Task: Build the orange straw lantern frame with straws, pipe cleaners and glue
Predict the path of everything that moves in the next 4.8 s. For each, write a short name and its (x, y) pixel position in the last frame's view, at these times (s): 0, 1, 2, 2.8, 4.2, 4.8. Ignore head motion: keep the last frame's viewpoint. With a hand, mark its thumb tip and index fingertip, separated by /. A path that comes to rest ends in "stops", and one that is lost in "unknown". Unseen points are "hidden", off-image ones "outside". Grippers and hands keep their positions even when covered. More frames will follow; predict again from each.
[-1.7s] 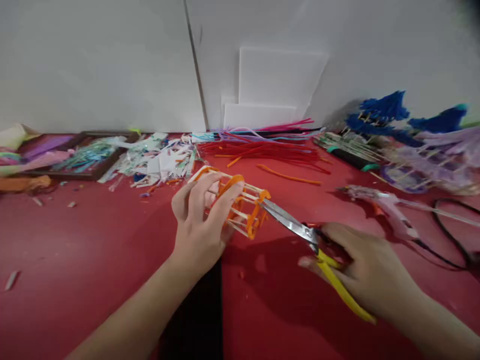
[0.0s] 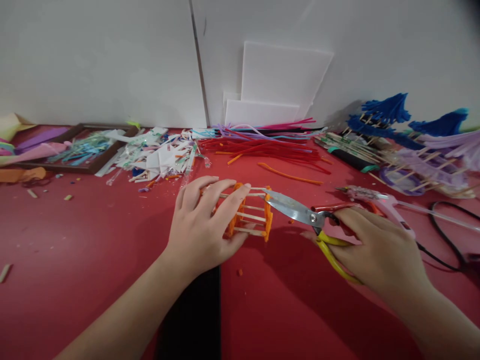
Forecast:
orange lantern frame: (236, 210) (229, 199) (231, 200) (237, 205) (227, 198) (228, 198)
scissors with yellow and red handles: (315, 221) (310, 236) (314, 228) (318, 242) (311, 223) (309, 224)
left hand: (245, 221)/(245, 188) (237, 211)/(226, 181) (245, 218)/(235, 181) (251, 224)/(241, 185) (240, 220)/(223, 168) (240, 215)/(224, 176)
right hand: (314, 225)/(328, 222) (296, 251)/(316, 244) (305, 238)/(332, 238) (304, 268)/(335, 259) (313, 230)/(327, 230) (309, 234)/(328, 237)

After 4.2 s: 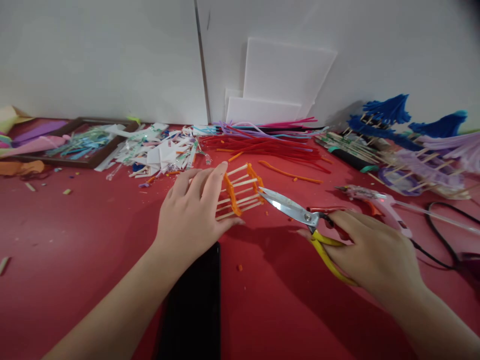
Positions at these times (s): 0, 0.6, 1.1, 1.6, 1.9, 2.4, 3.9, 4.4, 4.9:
orange lantern frame: (229, 194) (230, 194) (231, 194) (234, 185) (245, 195) (249, 202) (239, 195) (229, 184) (207, 170)
scissors with yellow and red handles: (311, 221) (308, 221) (312, 225) (330, 220) (326, 218) (328, 224) (329, 218) (328, 205) (339, 219)
left hand: (241, 216)/(225, 164) (241, 211)/(226, 172) (240, 210)/(225, 172) (251, 206)/(218, 166) (259, 219)/(229, 183) (268, 230)/(240, 194) (257, 220)/(234, 195) (240, 205)/(209, 172) (225, 189)/(194, 172)
right hand: (313, 227)/(326, 228) (309, 232)/(328, 235) (312, 236)/(334, 241) (313, 228)/(332, 224) (314, 226)/(331, 217) (320, 224)/(334, 219) (319, 221)/(330, 228) (317, 212)/(331, 220) unknown

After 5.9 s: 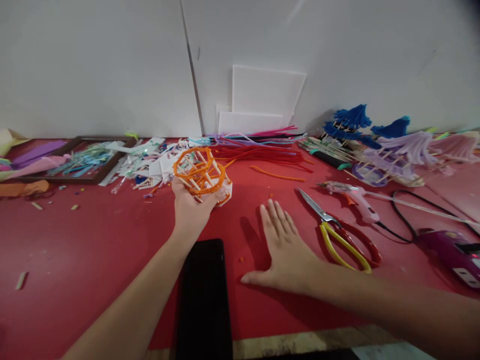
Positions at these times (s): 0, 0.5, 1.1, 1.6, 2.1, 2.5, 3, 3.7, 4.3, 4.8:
orange lantern frame: (203, 175) (198, 172) (134, 134) (132, 130) (246, 203) (248, 201) (248, 200) (248, 209) (257, 219) (257, 219)
short orange pipe cleaner: (230, 163) (230, 163) (230, 163) (230, 163) (230, 163) (230, 163) (227, 164) (247, 93) (251, 179) (248, 182)
long orange pipe cleaner: (277, 176) (277, 176) (277, 176) (277, 176) (275, 176) (277, 163) (273, 157) stops
left hand: (221, 189)/(193, 177) (218, 186)/(188, 174) (187, 155)/(122, 145) (192, 159)/(127, 137) (263, 231)/(232, 198) (276, 216)/(230, 174) (265, 207)/(233, 170) (269, 222)/(228, 178) (211, 185)/(213, 188) (236, 189)/(231, 180)
right hand: (243, 270)/(260, 205) (268, 198)/(267, 182) (189, 188)/(204, 174) unknown

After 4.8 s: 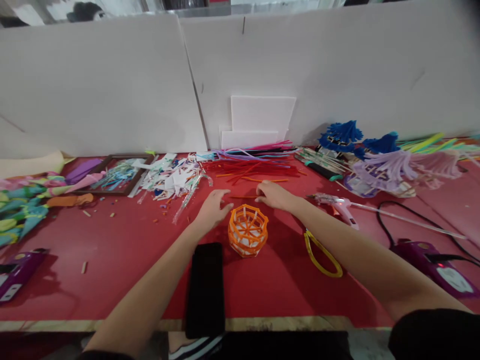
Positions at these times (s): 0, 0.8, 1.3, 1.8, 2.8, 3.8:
orange lantern frame: (247, 230) (247, 230) (247, 230) (247, 230) (247, 230) (219, 203)
short orange pipe cleaner: (243, 198) (256, 191) (249, 212) (244, 215) (259, 193) (255, 192)
left hand: (234, 202)/(231, 193) (235, 194)/(234, 201) (237, 209)/(229, 213) (233, 222)/(222, 228) (250, 272)/(229, 208) (229, 221)/(201, 189)
right hand: (252, 198)/(251, 191) (276, 210)/(280, 211) (268, 231)/(271, 233) (268, 221)/(274, 222) (279, 199)/(281, 202) (274, 185)/(268, 185)

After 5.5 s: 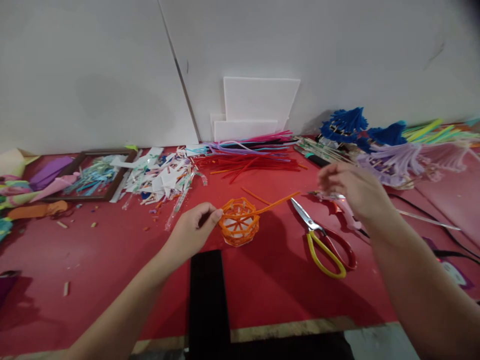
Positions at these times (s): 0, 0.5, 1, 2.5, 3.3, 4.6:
orange lantern frame: (239, 222) (239, 222) (239, 222) (241, 222) (188, 219) (188, 219)
scissors with yellow and red handles: (312, 226) (311, 230) (296, 262) (307, 247) (297, 260) (289, 261)
long orange pipe cleaner: (261, 211) (263, 209) (266, 211) (282, 196) (282, 196) (256, 223)
left hand: (222, 211)/(216, 225) (222, 211)/(214, 225) (223, 214)/(217, 229) (254, 246)/(218, 200) (221, 248)/(199, 226) (246, 231)/(251, 230)
right hand: (324, 179)/(314, 183) (327, 252)/(331, 249) (295, 274)/(304, 294) (301, 264)/(314, 278) (290, 276)/(308, 286) (284, 274)/(303, 288)

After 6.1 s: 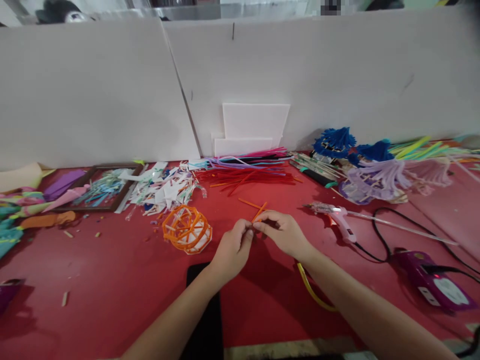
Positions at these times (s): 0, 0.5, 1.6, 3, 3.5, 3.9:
long orange pipe cleaner: (250, 227) (256, 223) (269, 226) (253, 225) stops
left hand: (252, 230)/(254, 235) (249, 227)/(247, 235) (253, 234)/(251, 240) (238, 229)/(239, 223) (247, 229)/(245, 221) (244, 225)/(242, 231)
right hand: (254, 224)/(254, 226) (264, 215)/(261, 220) (252, 234)/(257, 234) unknown

